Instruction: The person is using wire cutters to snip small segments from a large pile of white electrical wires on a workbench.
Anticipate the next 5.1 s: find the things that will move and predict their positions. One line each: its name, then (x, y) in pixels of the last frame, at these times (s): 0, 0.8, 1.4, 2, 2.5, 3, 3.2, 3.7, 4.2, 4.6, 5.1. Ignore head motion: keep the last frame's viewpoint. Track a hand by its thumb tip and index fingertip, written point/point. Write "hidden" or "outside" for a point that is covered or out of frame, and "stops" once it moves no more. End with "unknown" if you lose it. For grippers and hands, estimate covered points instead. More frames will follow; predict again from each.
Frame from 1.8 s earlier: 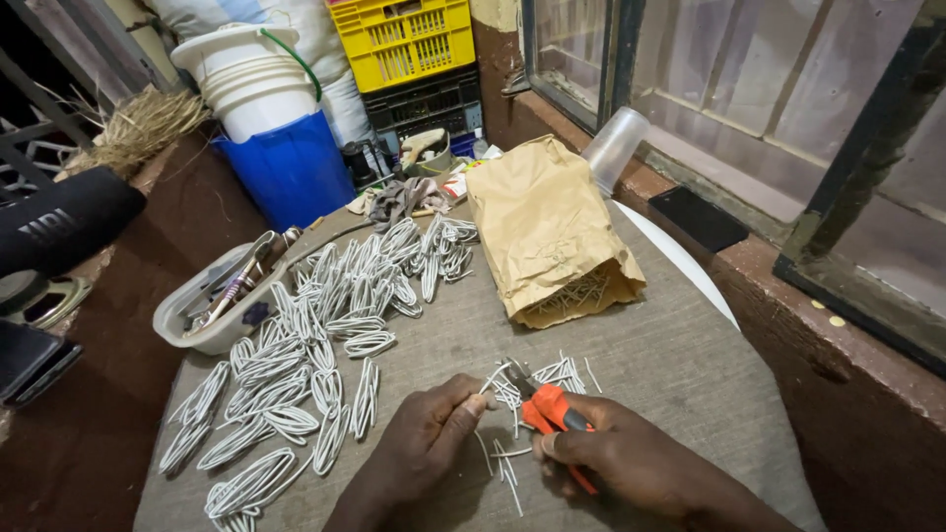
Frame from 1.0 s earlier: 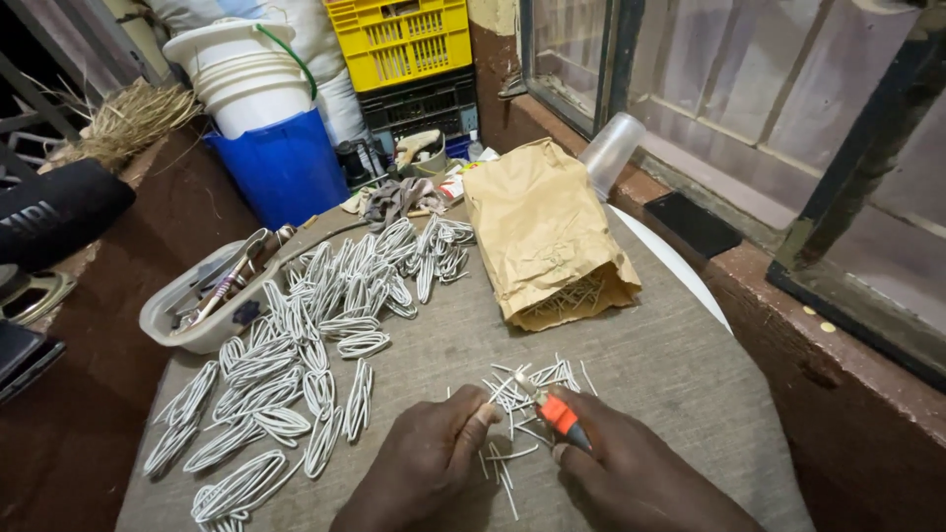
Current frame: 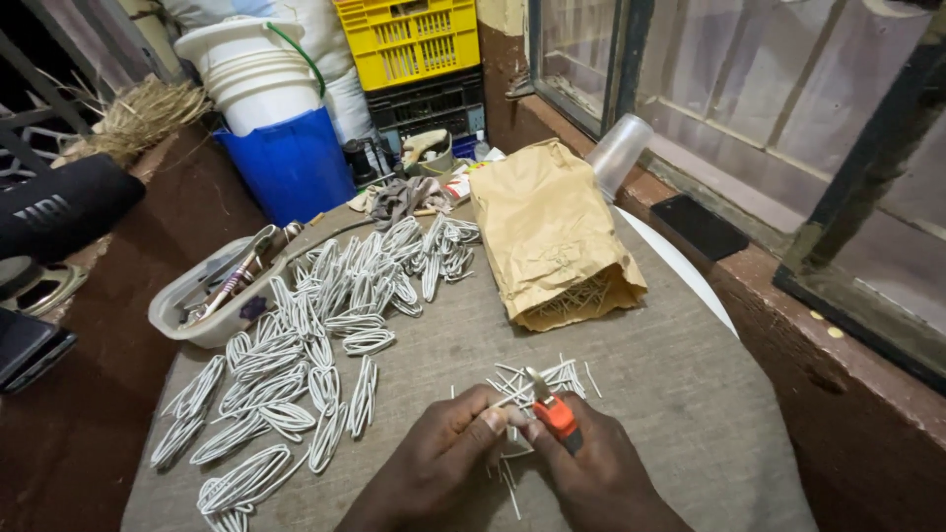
orange-handled wire cutters: (554, 414) (557, 410) (517, 412) (513, 404) (537, 403) (535, 408) (534, 408) (543, 406) (558, 406) (536, 423) (577, 433)
short length of white wire: (514, 395) (485, 368) (485, 361) (496, 371) (500, 384) (509, 381) (508, 383) (507, 387) (479, 380) (475, 380) (472, 371)
left hand: (505, 414)/(522, 440) (465, 376)/(484, 385) (470, 381)/(478, 387) (488, 389)/(478, 404) (500, 409)/(500, 405) (494, 400)/(508, 393) (493, 399)/(509, 388) (501, 400)/(498, 409) (462, 401)/(504, 376) (478, 413)/(498, 376) (481, 383)/(488, 391)
right hand: (527, 423)/(536, 435) (542, 441)/(534, 444) (505, 437)/(493, 413) (501, 429)/(497, 394) (513, 436)/(512, 420) (521, 436)/(508, 398) (519, 434)/(502, 413) (519, 415)/(536, 426) (541, 429)/(537, 438) (552, 457)/(536, 454) (569, 450)/(566, 488)

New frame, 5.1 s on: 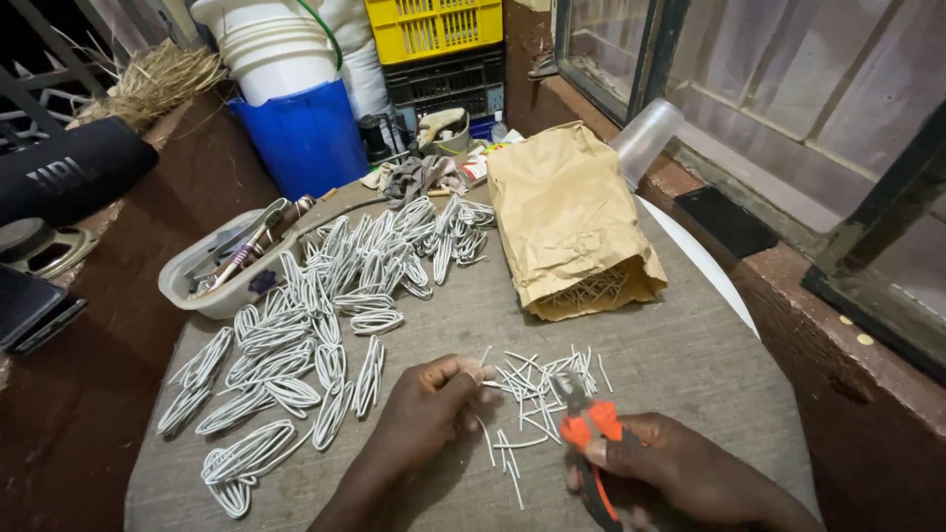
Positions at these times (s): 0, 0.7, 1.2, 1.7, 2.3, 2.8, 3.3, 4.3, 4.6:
orange-handled wire cutters: (590, 429) (658, 376) (669, 377) (650, 381) (529, 493) (512, 477) (512, 477) hidden hidden
coiled white wire bundle: (368, 375) (368, 375) (368, 375) (401, 360) (438, 342) (446, 325) (451, 353) (430, 334) (436, 325)
left hand: (492, 372)/(499, 380) (481, 357)/(497, 344) (531, 449)/(516, 461) (389, 385)/(411, 372) (435, 327)/(431, 342) (426, 289)/(450, 296) (424, 295)/(454, 329) (400, 294)/(444, 319) (404, 295)/(450, 302)
right hand: (579, 445)/(574, 483) (641, 389)/(625, 394) (650, 387)/(629, 403) (633, 393)/(613, 404) (557, 496)/(557, 485) (452, 347)/(469, 334) (456, 362)/(443, 328) (439, 346)/(447, 372) (443, 352)/(454, 364)

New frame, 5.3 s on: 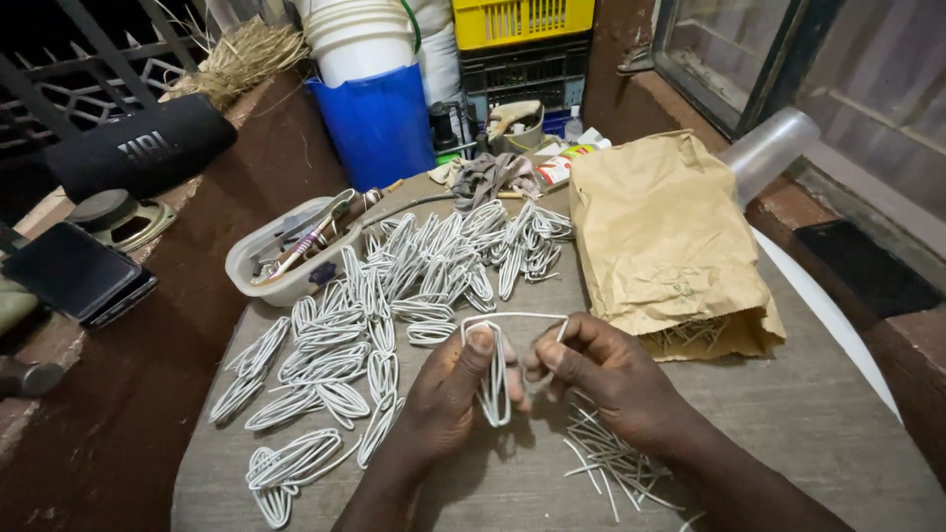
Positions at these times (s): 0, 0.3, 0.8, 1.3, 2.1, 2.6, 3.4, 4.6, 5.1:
coiled white wire bundle: (492, 372) (482, 369) (473, 359) (489, 367) (501, 356) (503, 316) (467, 377) (469, 346) (477, 344)
left hand: (489, 334)/(520, 362) (461, 319)/(509, 355) (466, 319)/(496, 360) (487, 331)/(488, 389) (499, 340)/(504, 381) (489, 338)/(493, 321) (469, 349)/(479, 346) (453, 331)/(473, 367) (458, 333)/(484, 367)
right hand: (543, 353)/(539, 364) (575, 329)/(539, 370) (558, 342)/(558, 401) (549, 365)/(551, 420) (535, 358)/(542, 413) (556, 334)/(522, 368) (554, 365)/(534, 386) (544, 358)/(615, 428) (543, 347)/(603, 404)

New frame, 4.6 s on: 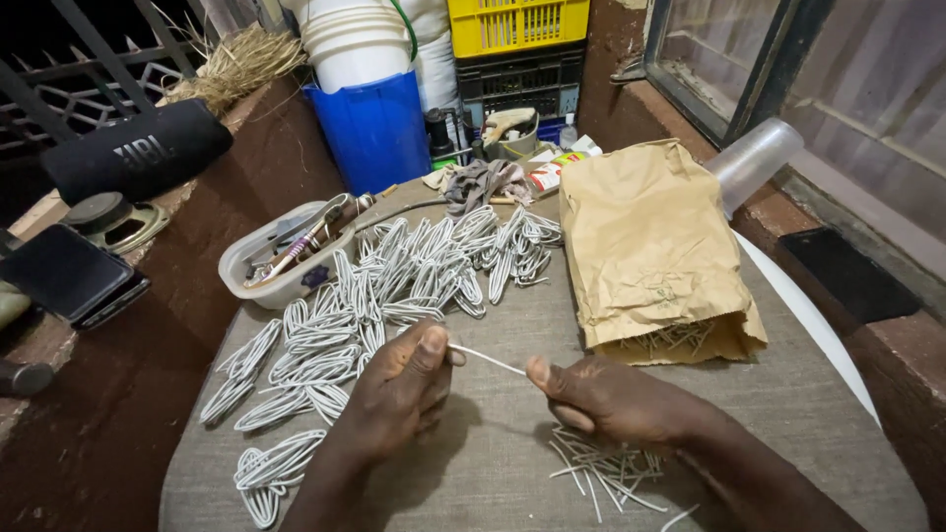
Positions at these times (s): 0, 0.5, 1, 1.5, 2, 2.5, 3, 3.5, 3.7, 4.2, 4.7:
orange-handled wire cutters: hidden hidden hidden hidden hidden hidden hidden hidden (842, 440) (842, 440) (876, 417)
coiled white wire bundle: (455, 350) (463, 348) (447, 395) (481, 331) (435, 343) (443, 376) (454, 370) (419, 378) (404, 368) (395, 350) (385, 339)
left hand: (439, 336)/(459, 371) (444, 337)/(470, 371) (450, 334)/(498, 368) (409, 322)/(471, 306) (420, 336)/(458, 322) (442, 334)/(463, 312) (432, 327)/(488, 372) (407, 329)/(452, 391) (388, 318)/(439, 374) (375, 305)/(423, 355) (355, 298)/(411, 336)
right hand: (529, 363)/(598, 432) (529, 352)/(587, 408) (529, 364)/(529, 399) (571, 318)/(551, 360) (519, 366)/(500, 392) (544, 347)/(509, 383) (567, 328)/(575, 422) (540, 349)/(623, 443) (536, 337)/(581, 434) (575, 310)/(563, 347) (762, 451)/(760, 407)

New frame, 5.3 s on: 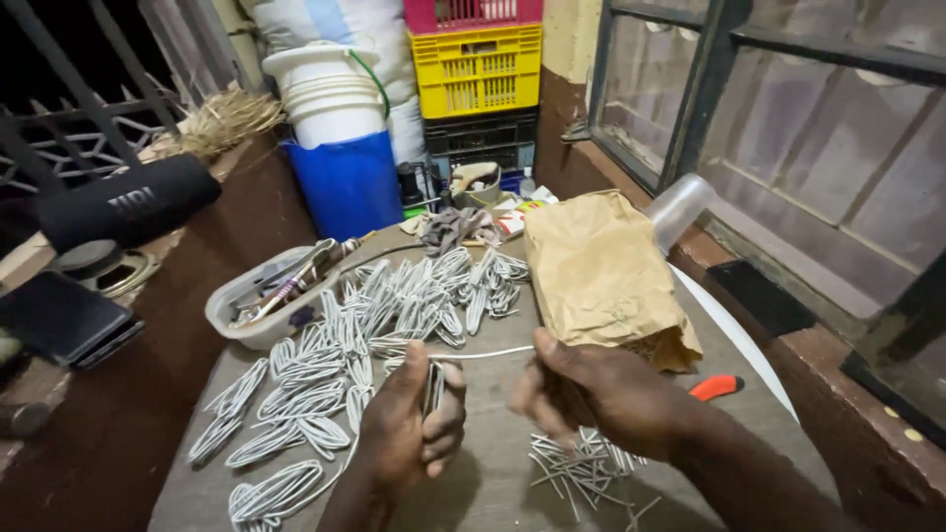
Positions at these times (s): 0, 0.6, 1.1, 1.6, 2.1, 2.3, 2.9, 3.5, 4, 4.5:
coiled white wire bundle: (433, 384) (458, 402) (456, 405) (551, 444) (532, 422) (537, 405) (494, 393) (513, 397) (521, 380) (510, 389)
left hand: (411, 349)/(464, 388) (447, 361)/(487, 408) (429, 352)/(491, 412) (538, 455)/(513, 498) (512, 418)/(505, 474) (515, 403)/(505, 460) (510, 395)/(470, 416) (529, 418)/(492, 409) (508, 390)/(471, 410) (488, 408)/(458, 423)
right hand: (546, 335)/(513, 404) (553, 377)/(614, 426) (620, 334)/(650, 376) (649, 348)/(701, 359) (588, 398)/(621, 367) (592, 371)/(638, 358) (573, 376)/(642, 397) (578, 369)/(625, 372) (578, 372)/(601, 387) (705, 342)/(694, 338)

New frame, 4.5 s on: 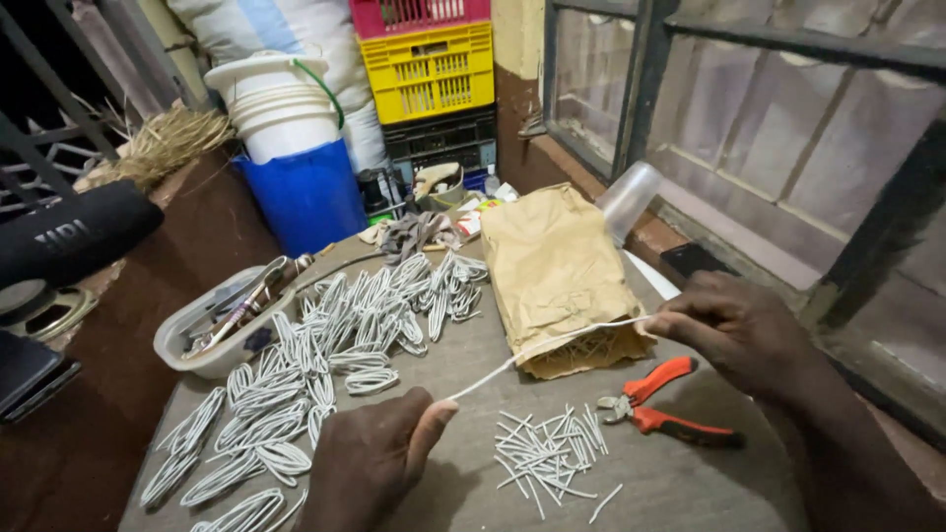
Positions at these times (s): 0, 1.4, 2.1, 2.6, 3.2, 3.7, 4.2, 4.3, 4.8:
orange-handled wire cutters: (650, 405) (650, 405) (650, 405) (645, 406) (604, 477) (545, 466) (521, 470) stops
coiled white wire bundle: (470, 389) (519, 386) (517, 408) outside outside outside outside outside outside
left hand: (448, 411)/(421, 429) (500, 426)/(502, 373) (507, 431)/(508, 418) (518, 449)/(515, 463) (517, 451)/(517, 442) (521, 438)/(513, 441) (504, 439)/(500, 440) (501, 443)/(489, 450) (502, 445)/(498, 444)
right hand: (656, 323)/(647, 320) (591, 314)/(570, 340) (535, 377)/(513, 386) (656, 430)/(651, 416) (612, 512)/(610, 461) (573, 480)/(572, 498) (542, 492)/(516, 464) (545, 489)/(523, 462) (558, 511)/(521, 464)

